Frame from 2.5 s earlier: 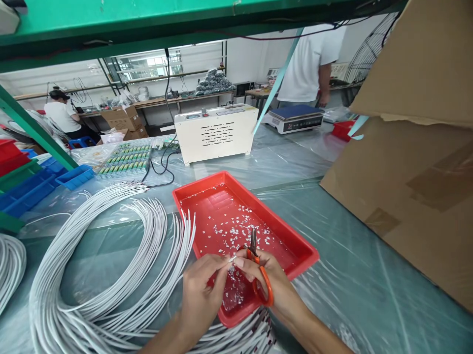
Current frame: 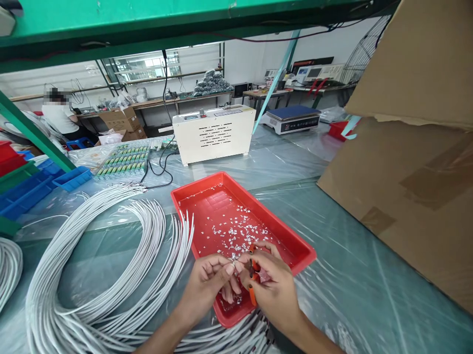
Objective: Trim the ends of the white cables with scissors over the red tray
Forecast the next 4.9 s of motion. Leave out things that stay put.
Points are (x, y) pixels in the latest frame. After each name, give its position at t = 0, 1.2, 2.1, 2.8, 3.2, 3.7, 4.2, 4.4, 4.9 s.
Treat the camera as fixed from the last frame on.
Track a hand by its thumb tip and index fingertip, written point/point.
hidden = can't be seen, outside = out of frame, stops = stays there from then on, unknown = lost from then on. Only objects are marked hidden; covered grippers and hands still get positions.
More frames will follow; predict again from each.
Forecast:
orange-handled scissors: (253, 272) (253, 276) (256, 279) (254, 276) (246, 281) (244, 282) (259, 269) (255, 261) (260, 259)
white cable: (232, 264) (234, 266) (233, 266) (232, 265) (232, 264) (232, 264) (218, 268) (221, 260) (224, 261)
left hand: (237, 264)/(239, 280) (236, 268)/(243, 281) (236, 266)/(240, 275) (228, 273)/(237, 267) (228, 273)/(234, 266) (230, 270)/(239, 284) (226, 253)/(233, 261) (228, 255)/(235, 258) (230, 262)/(234, 257)
right hand: (247, 269)/(243, 275) (249, 272)/(244, 281) (240, 270)/(240, 272) (242, 267)/(236, 268) (250, 273)/(237, 276) (248, 274)/(235, 273) (251, 262)/(244, 268) (258, 257)/(242, 254) (246, 250)/(242, 252)

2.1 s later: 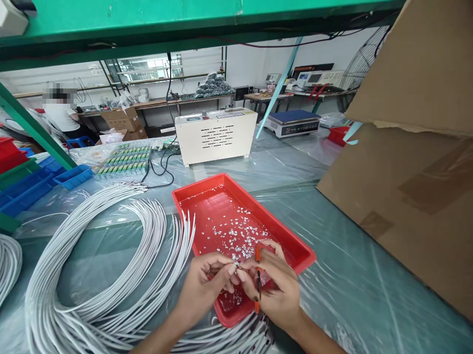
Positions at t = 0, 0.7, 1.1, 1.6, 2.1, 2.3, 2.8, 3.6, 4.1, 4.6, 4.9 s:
orange-handled scissors: (258, 278) (255, 276) (248, 280) (246, 282) (261, 269) (256, 261) (261, 260) (267, 288) (243, 323) (225, 327) (224, 325)
white cable: (235, 265) (234, 264) (234, 264) (233, 263) (220, 268) (223, 260) (226, 261) (212, 283) (195, 274) (189, 273) (187, 274)
left hand: (238, 265)/(241, 275) (230, 272)/(239, 267) (229, 273)/(236, 266) (232, 270)/(240, 283) (228, 253)/(235, 261) (230, 254)/(237, 258) (232, 262)/(236, 257) (229, 282)/(243, 288) (203, 272)/(207, 282) (198, 274)/(205, 279) (197, 273)/(205, 277)
right hand: (242, 270)/(242, 272) (244, 266)/(238, 267) (251, 272)/(239, 276) (250, 274)/(237, 272) (253, 262)/(246, 267) (259, 258)/(244, 254) (248, 251)/(244, 252) (242, 279)/(240, 280) (217, 323)/(233, 325) (220, 336)/outside (219, 330)/(246, 352)

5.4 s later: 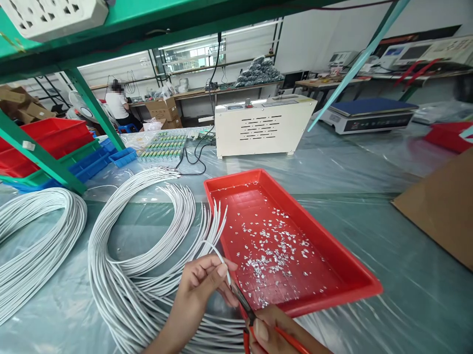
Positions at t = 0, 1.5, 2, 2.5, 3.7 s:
orange-handled scissors: (253, 319) (254, 319) (262, 319) (270, 320) (276, 308)
white cable: (220, 259) (221, 260) (221, 258) (219, 260) (228, 272)
left hand: (229, 262)/(241, 268) (230, 263)/(237, 281) (230, 263)/(238, 277) (233, 266)/(238, 275) (249, 285)/(254, 303)

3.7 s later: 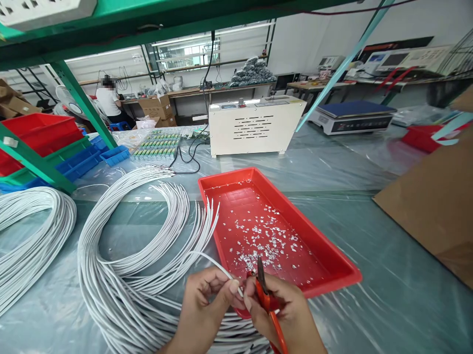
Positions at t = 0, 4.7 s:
white cable: (220, 267) (210, 259)
left hand: (240, 279)/(245, 296) (227, 267)/(223, 287)
right hand: (243, 300)/(248, 307) (245, 296)/(241, 292)

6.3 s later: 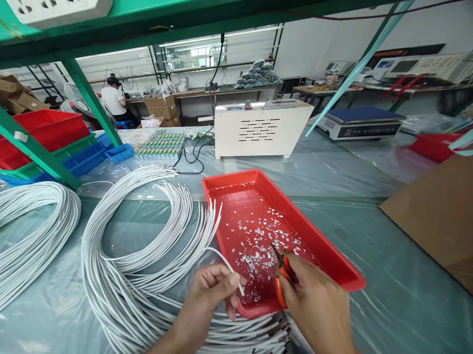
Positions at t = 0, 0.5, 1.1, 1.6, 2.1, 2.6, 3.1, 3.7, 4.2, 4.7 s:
orange-handled scissors: (282, 271) (277, 307) (296, 297) (281, 285) (274, 296) (271, 299) (269, 297) (266, 297) (274, 292) (270, 292)
white cable: (227, 264) (229, 260) (250, 289) (258, 303) (237, 275) (238, 277) (236, 278) (233, 277) (236, 281) (241, 287)
left hand: (241, 273)/(244, 288) (239, 266)/(245, 276) (254, 295)/(262, 285) (267, 313)/(268, 284) (244, 283)/(242, 255) (241, 283)/(236, 258) (242, 286)/(238, 259) (243, 283)/(235, 268) (246, 286)/(239, 273) (252, 296)/(246, 285)
right hand: (280, 267)/(278, 266) (266, 296)/(246, 275) (262, 288)/(255, 294) (260, 287)/(266, 306) (245, 296)/(245, 286) (233, 302)/(239, 300) (231, 308)/(232, 305) (229, 297)/(224, 304) (255, 282)/(267, 292) (264, 281)/(276, 296)

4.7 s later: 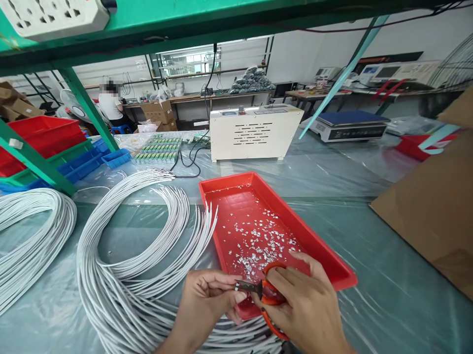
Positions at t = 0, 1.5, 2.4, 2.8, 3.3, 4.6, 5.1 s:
orange-handled scissors: (265, 292) (268, 296) (278, 296) (282, 298) (280, 296) (309, 256) (299, 253)
white cable: (236, 288) (233, 286) (245, 293) (247, 294) (249, 295) (221, 317) hidden
left hand: (248, 296)/(242, 286) (245, 293)/(241, 280) (246, 299)/(251, 303) (241, 303)/(260, 302) (245, 301)/(258, 309) outside unknown
right hand: (259, 281)/(271, 296) (266, 282)/(276, 299) (247, 289)/(247, 301) (249, 295)/(246, 298) (250, 290)/(253, 304) (284, 250)/(282, 260) (295, 250)/(293, 253)

